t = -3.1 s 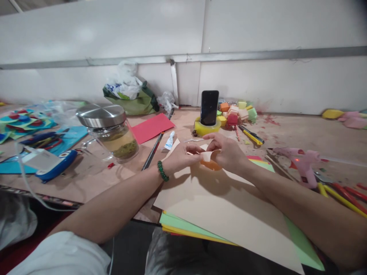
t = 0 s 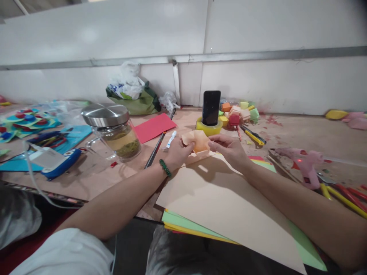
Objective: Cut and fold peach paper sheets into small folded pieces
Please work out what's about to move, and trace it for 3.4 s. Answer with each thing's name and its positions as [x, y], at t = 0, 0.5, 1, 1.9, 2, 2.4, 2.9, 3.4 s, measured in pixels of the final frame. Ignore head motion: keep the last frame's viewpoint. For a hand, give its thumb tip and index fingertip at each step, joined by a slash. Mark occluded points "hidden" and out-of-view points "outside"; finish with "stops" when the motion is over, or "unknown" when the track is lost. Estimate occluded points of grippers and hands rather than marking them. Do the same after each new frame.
small folded peach paper: [197, 144] [199, 147] [195, 147] [199, 151] [200, 152] [200, 150] [197, 148] [200, 152]
left hand: [195, 144]/[197, 145] [197, 147]/[198, 150] [196, 147]/[195, 149] [203, 157]/[202, 155] [204, 156]/[203, 153] [197, 150]/[200, 152] [203, 149]/[202, 148] [206, 153]/[202, 154]
right hand: [206, 143]/[205, 142] [206, 148]/[201, 143] [203, 150]/[201, 148] [204, 150]/[204, 151] [205, 149]/[204, 151] [205, 147]/[202, 146] [205, 147]/[200, 149] [203, 148]/[202, 151]

